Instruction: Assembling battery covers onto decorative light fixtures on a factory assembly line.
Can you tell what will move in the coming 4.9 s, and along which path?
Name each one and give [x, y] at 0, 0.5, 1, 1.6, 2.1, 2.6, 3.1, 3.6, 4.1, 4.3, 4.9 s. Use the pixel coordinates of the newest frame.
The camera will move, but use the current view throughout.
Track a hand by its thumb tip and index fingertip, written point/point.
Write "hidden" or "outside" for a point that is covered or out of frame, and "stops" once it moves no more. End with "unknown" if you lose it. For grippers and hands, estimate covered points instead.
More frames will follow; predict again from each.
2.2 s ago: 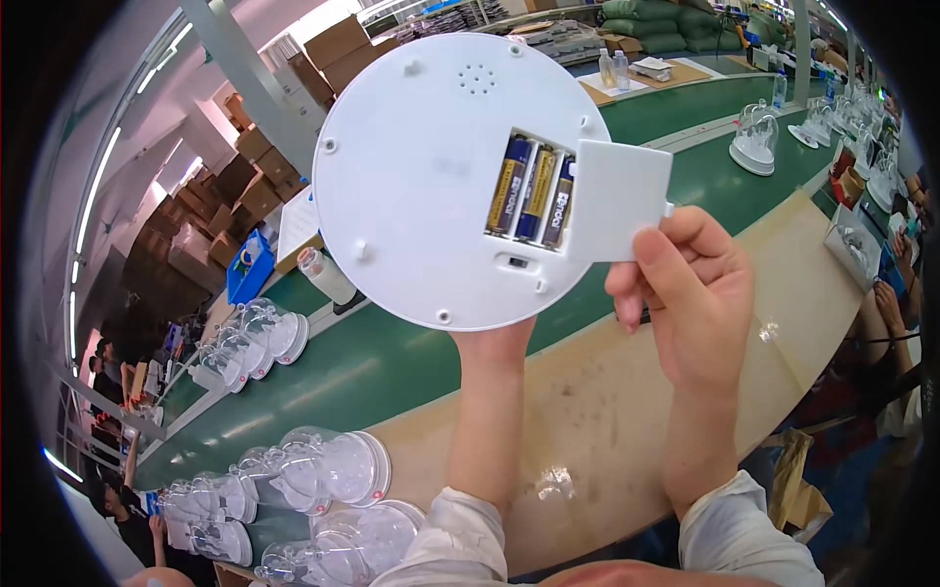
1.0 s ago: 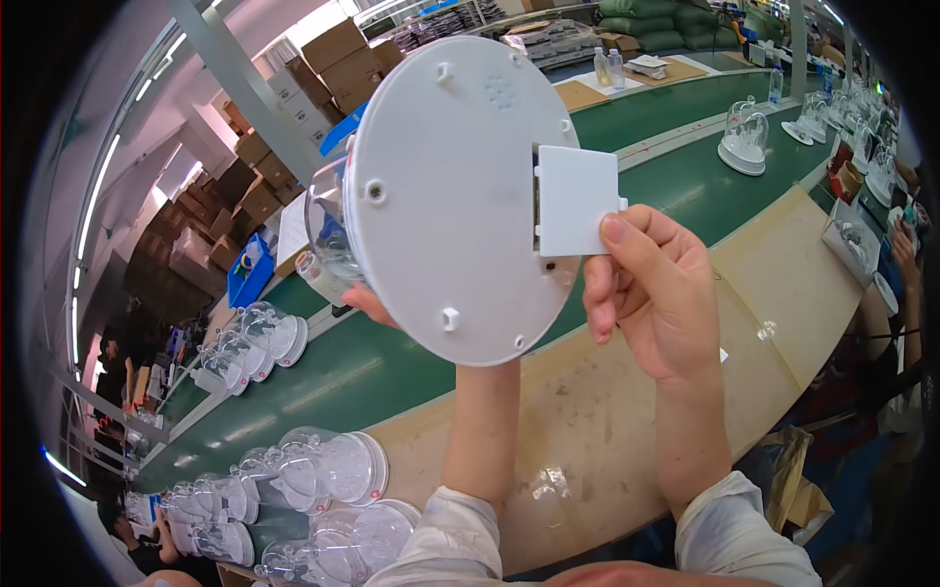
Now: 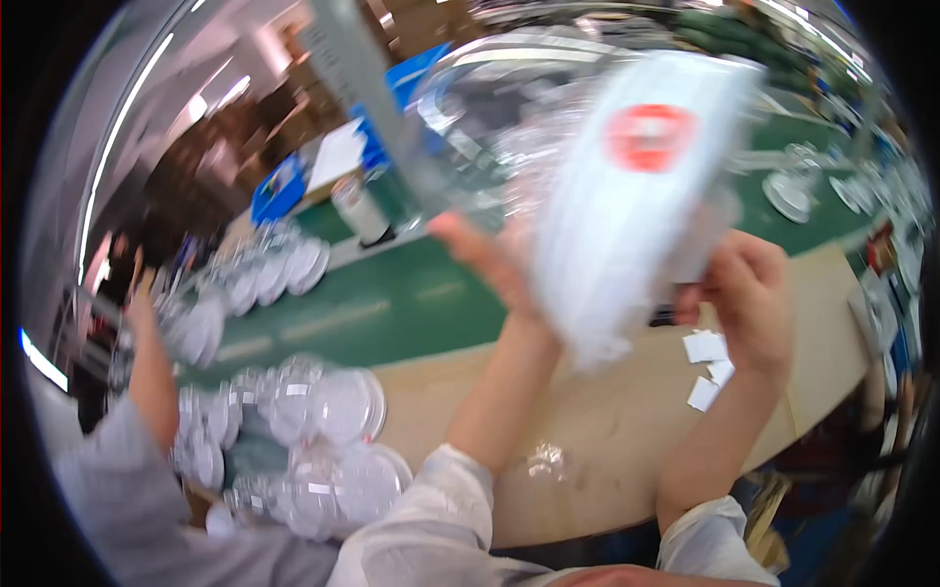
clear dome lamp with white base: [587, 183] [410, 307] [367, 263] [536, 224] [566, 237] stops
left hand: [399, 232]/[537, 126] [466, 198]/[595, 123] [523, 177]/[514, 119] [603, 229]/[515, 157] [587, 228]/[517, 163] [698, 342]/[685, 346] [681, 494]/[650, 484] [658, 535]/[644, 528] [671, 488]/[654, 493] [692, 471]/[675, 485] [676, 446]/[667, 456]
right hand: [709, 240]/[697, 273] [761, 257]/[753, 208] [745, 202]/[734, 177] [778, 204]/[735, 174] [806, 210]/[756, 178] [770, 298]/[730, 311] [729, 500]/[706, 487] [714, 547]/[692, 538] [715, 499]/[708, 484] [719, 486]/[709, 476] [705, 480]/[666, 468]

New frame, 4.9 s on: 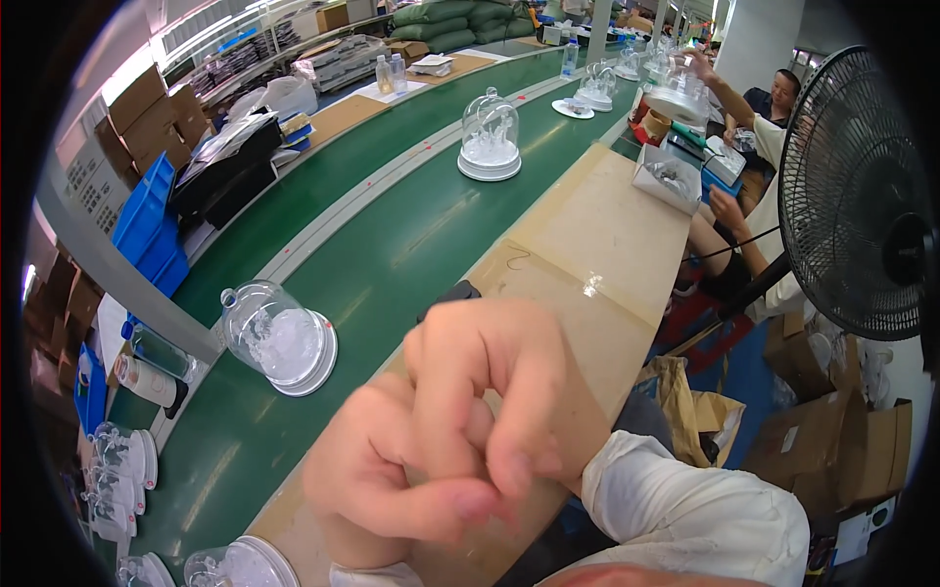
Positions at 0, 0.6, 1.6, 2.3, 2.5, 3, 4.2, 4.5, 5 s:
left hand: [488, 484]/[491, 491] [384, 425]/[450, 462] [348, 406]/[436, 437] [330, 394]/[430, 431] [326, 395]/[432, 434] [330, 401]/[428, 437] [327, 306]/[404, 349] [363, 301]/[411, 336] [400, 270]/[415, 296]
right hand: [536, 506]/[488, 514] [385, 399]/[413, 457] [348, 360]/[391, 442] [344, 355]/[398, 435] [343, 351]/[397, 436] [340, 352]/[400, 438] [569, 173]/[466, 208] [552, 253]/[528, 259] [529, 373]/[529, 348]

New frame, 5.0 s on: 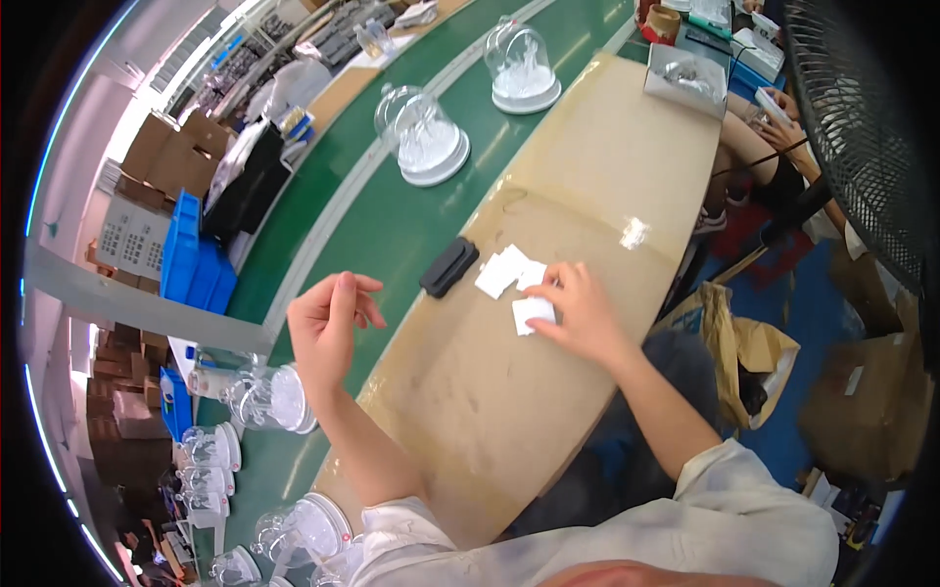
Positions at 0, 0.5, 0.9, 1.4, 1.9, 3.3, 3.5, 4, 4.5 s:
clear dome lamp with white base: [421, 135] [421, 135] [412, 150] [406, 147] [538, 336] [709, 415] [705, 408] [703, 400] [707, 411]
white battery cover: [532, 314] [533, 321] [532, 324] [549, 302] [658, 400] [770, 469] [772, 465] [760, 455] [757, 463]
left hand: [351, 271]/[377, 287] [404, 150]/[336, 142] [411, 143]/[339, 124] [416, 134]/[336, 105] [407, 333]/[370, 257] [649, 419]/[682, 385] [646, 421]/[673, 380] [649, 419]/[662, 373] [653, 422]/[668, 378]
right hand: [534, 325]/[530, 299] [523, 327]/[526, 305] [526, 324]/[527, 309] [529, 290]/[529, 271] [652, 359]/[655, 345] [771, 459]/[781, 454] [766, 456]/[778, 454] [738, 454]/[760, 432] [732, 473]/[761, 429]

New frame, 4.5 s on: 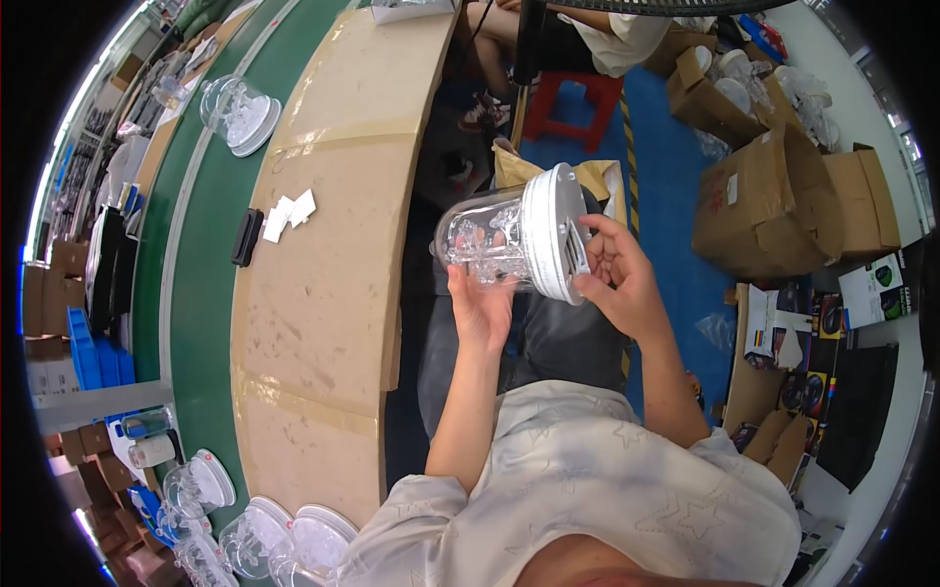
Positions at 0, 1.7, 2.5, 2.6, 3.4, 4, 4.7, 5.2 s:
clear dome lamp with white base: [514, 238] [357, 256] [184, 297] [183, 298] [172, 346] stops
clear dome lamp with white base: [241, 114] [241, 114] [241, 114] [241, 114] [241, 114] [153, 217] [166, 586] [356, 392]
white battery cover: [303, 207] [303, 207] [303, 207] [303, 207] [303, 207] [303, 212] [529, 259] [549, 342]
left hand: [448, 267]/[465, 230] [314, 300]/[273, 266] [176, 278]/[131, 312] [179, 278]/[131, 306] [210, 173]/[169, 182] [230, 148]/[175, 161] [177, 277]/[198, 218] [315, 327]/[321, 280]
right hand: [573, 280]/[580, 224] [583, 268]/[571, 251] [594, 251]/[579, 242] [596, 248]/[580, 241] [348, 234]/[341, 201] [326, 216]/[326, 204] [563, 244]/[548, 241] [591, 295]/[564, 287]

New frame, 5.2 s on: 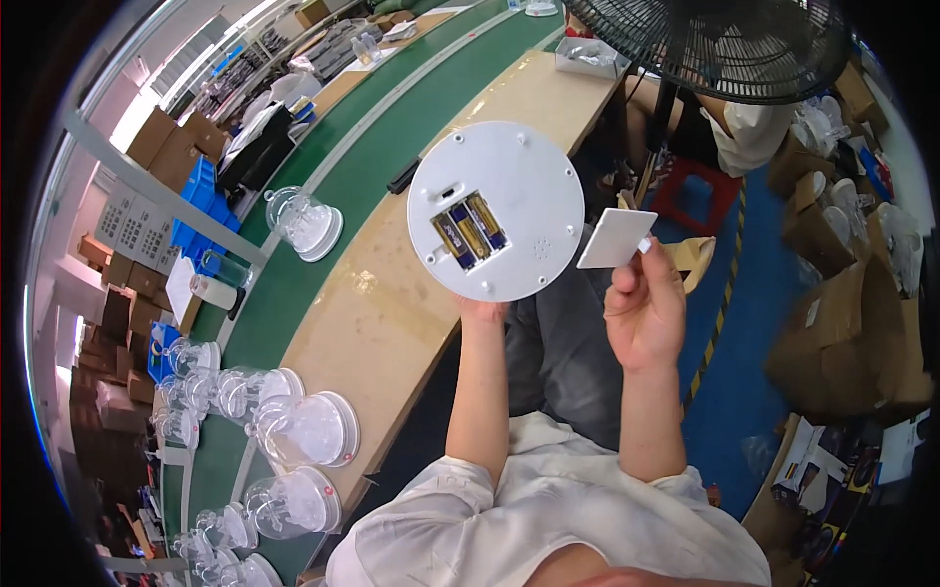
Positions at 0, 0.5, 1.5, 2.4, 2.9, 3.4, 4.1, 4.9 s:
clear dome lamp with white base: [495, 211] [499, 177] [487, 176] [493, 167] [519, 168] [520, 173] [330, 184] [337, 171]
white battery cover: [617, 239] [604, 134] [562, 151] [551, 159] hidden hidden hidden hidden
left hand: [444, 241]/[467, 209] [459, 198]/[482, 168] [428, 231]/[432, 188] [435, 228]/[437, 185] [452, 209]/[469, 176] [457, 197]/[467, 180] [333, 167]/[274, 182] [548, 185]/[551, 186]
right hand: [651, 244]/[635, 232] [646, 156]/[622, 143] [596, 177]/[589, 169] [555, 205]/[562, 179] [562, 245]/[574, 224] [568, 232]/[569, 221] [593, 207]/[591, 207] [574, 206]/[569, 210]

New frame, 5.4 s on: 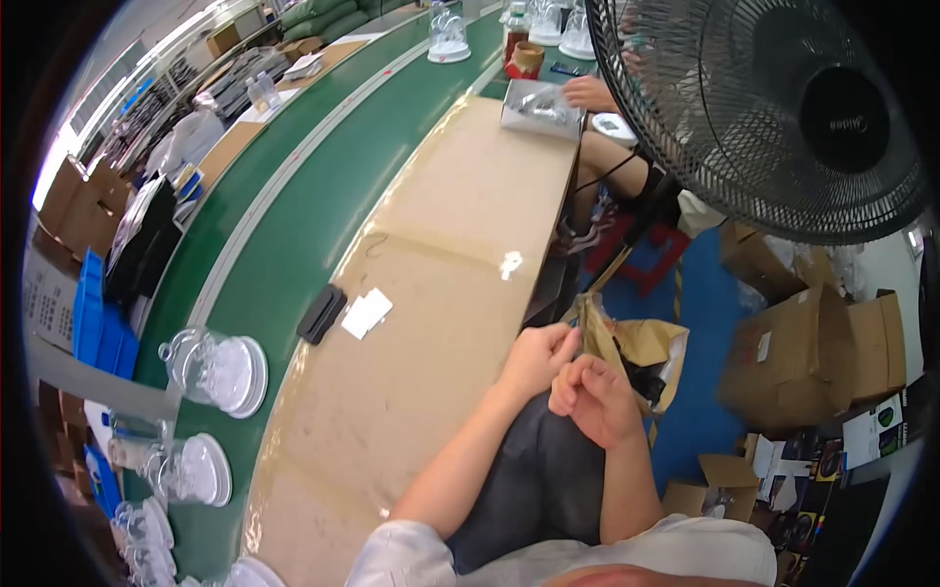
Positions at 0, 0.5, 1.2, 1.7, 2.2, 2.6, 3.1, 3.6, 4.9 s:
left hand: [579, 330]/[568, 346] [580, 325]/[573, 340] [579, 339]/[580, 332] [569, 342]/[575, 334] [564, 332]/[567, 337] [561, 324]/[565, 349] [567, 330]/[568, 354] [582, 343]/[585, 342] [610, 390]/[623, 369]
right hand: [593, 367]/[577, 383] [602, 351]/[582, 370] [609, 343]/[585, 345] [619, 341]/[595, 332] [619, 343]/[597, 336] [622, 342]/[602, 335] [627, 342]/[606, 337] [653, 328]/[627, 324] [676, 334]/[619, 305]

